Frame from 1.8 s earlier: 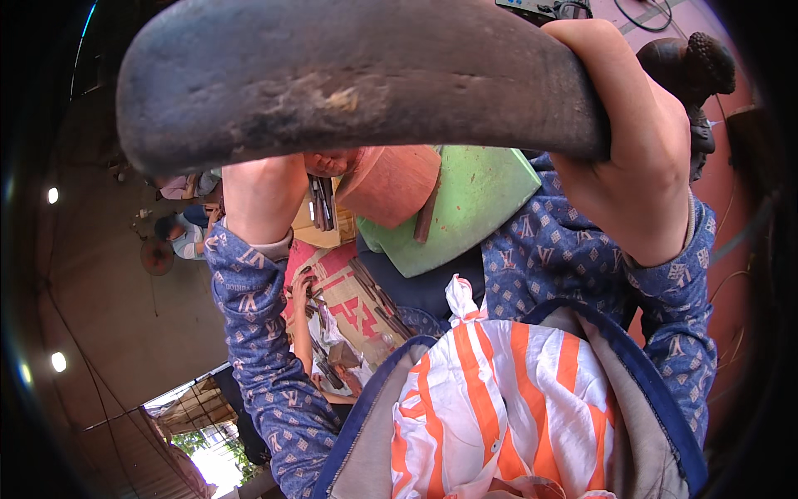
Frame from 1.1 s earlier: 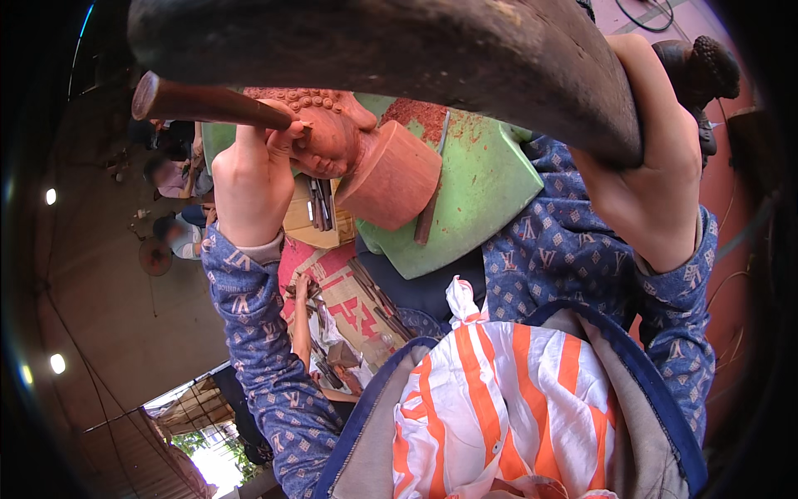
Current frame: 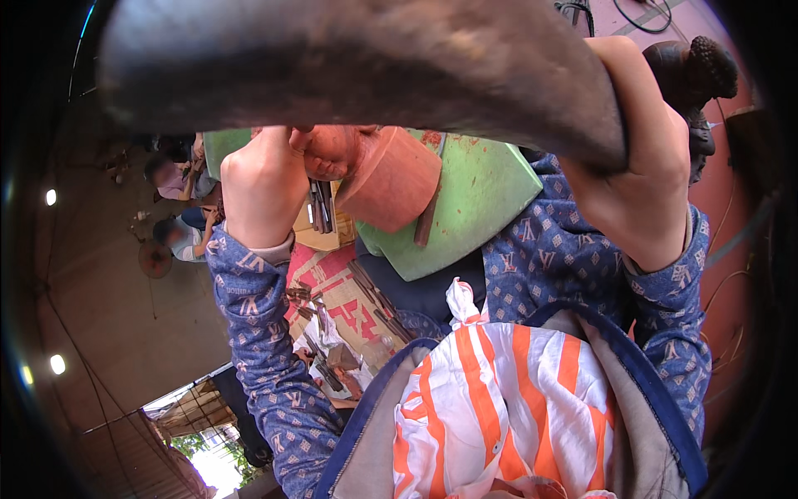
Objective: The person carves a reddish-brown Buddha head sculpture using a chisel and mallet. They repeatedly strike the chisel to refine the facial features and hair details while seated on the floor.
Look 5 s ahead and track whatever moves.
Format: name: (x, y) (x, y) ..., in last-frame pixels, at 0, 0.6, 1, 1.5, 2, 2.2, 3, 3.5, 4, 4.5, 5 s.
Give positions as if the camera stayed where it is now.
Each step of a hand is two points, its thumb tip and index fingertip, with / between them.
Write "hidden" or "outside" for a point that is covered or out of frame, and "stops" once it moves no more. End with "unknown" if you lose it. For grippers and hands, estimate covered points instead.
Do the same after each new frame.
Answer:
wooden-handled carving chisel: hidden (243, 102) (199, 137) (249, 104) (318, 87) (286, 84) (307, 267) (290, 252) (271, 248) (290, 243) (302, 251)
dark flat wooden mallet: (399, 65) (510, 44) (502, 47) (481, 52) (464, 37) (514, 37) (575, 97) (572, 92) (574, 89) (582, 85) (591, 82)
left hand: (291, 135)/(298, 122) (296, 148)/(295, 131) (272, 137)/(264, 127) (290, 129)/(286, 113) (300, 133)/(306, 109) (317, 151)/(318, 131) (342, 271)/(337, 267) (316, 240)/(318, 234) (288, 221)/(296, 210) (290, 200)/(290, 192) (284, 199)/(279, 194)
right hand: (562, 119)/(559, 47) (575, 113)/(577, 54) (572, 122)/(570, 65) (567, 128)/(566, 65) (578, 109)/(569, 39) (582, 110)/(585, 60) (591, 153)/(596, 128) (592, 148)/(597, 121) (595, 146)/(599, 120) (600, 143)/(602, 119) (607, 142)/(608, 120)

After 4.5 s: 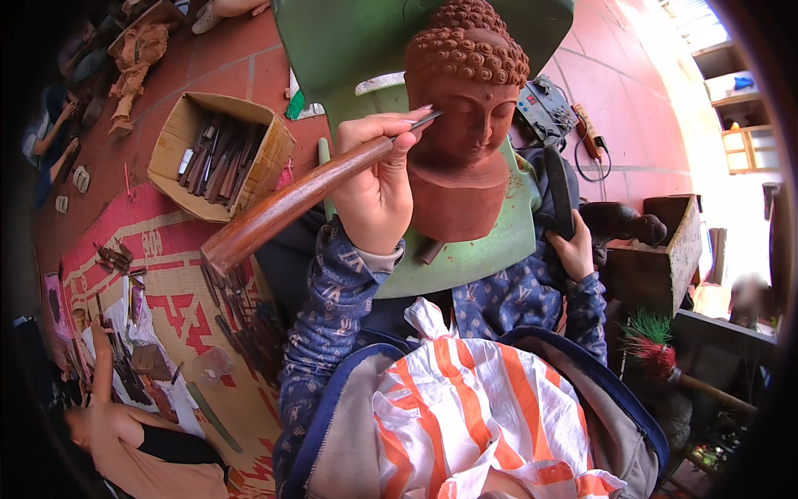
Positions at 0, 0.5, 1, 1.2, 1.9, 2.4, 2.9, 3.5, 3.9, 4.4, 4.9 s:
wooden-handled carving chisel: (327, 181) (357, 202) (362, 207) (364, 207) (375, 182) (295, 181) (223, 184) (301, 190) (300, 177) (300, 170) (316, 175)
dark flat wooden mallet: (559, 195) (565, 196) (566, 195) (567, 195) (581, 145) (385, 223) (526, 61) (676, 192) (576, 212) (556, 205) (557, 205)
left hand: (409, 134)/(403, 123) (433, 132)/(424, 120) (437, 133)/(427, 120) (438, 133)/(428, 121) (434, 142)/(428, 126) (426, 128)/(423, 111) (382, 124)/(379, 117) (366, 153)/(359, 148) (361, 147)/(362, 139) (367, 137)/(360, 128) (399, 126)/(391, 116)
right hand: (551, 232)/(557, 218) (555, 233)/(559, 221) (556, 233)/(561, 220) (556, 233)/(562, 220) (657, 191)/(655, 130) unknown

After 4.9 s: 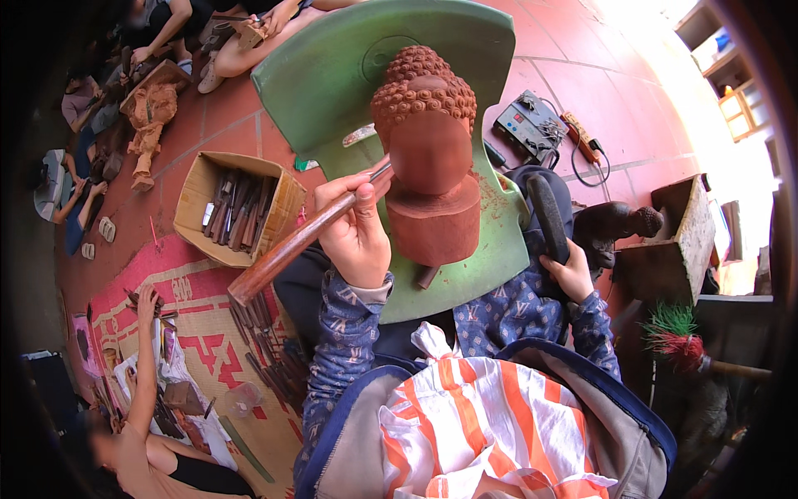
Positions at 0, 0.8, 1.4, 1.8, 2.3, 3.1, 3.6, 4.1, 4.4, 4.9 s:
wooden-handled carving chisel: (312, 231) (344, 243) (334, 241) hidden hidden (277, 254) (265, 247) (254, 240) (246, 236) (328, 193)
dark flat wooden mallet: (547, 221) (579, 233) (488, 209) (178, 315) (222, 220) (471, 214) (342, 270) (188, 302) (490, 105) (533, 215)
left hand: (368, 185)/(364, 177) (402, 181)/(389, 173) (397, 177)/(389, 166) (402, 172)/(394, 157) (394, 176)/(388, 160) (381, 185)/(375, 171) (398, 180)/(387, 160) (405, 168)/(385, 141) (309, 189)/(309, 187) (358, 200)/(351, 211)
right hand: (543, 259)/(547, 251) (564, 251)/(571, 247) (584, 222)/(567, 136) (276, 154)/(141, 126) (393, 64)/(182, 37) (717, 168)/(675, 38) (582, 140)/outside (425, 107)/(255, 46) (641, 131)/(613, 39) (512, 234)/(510, 213)

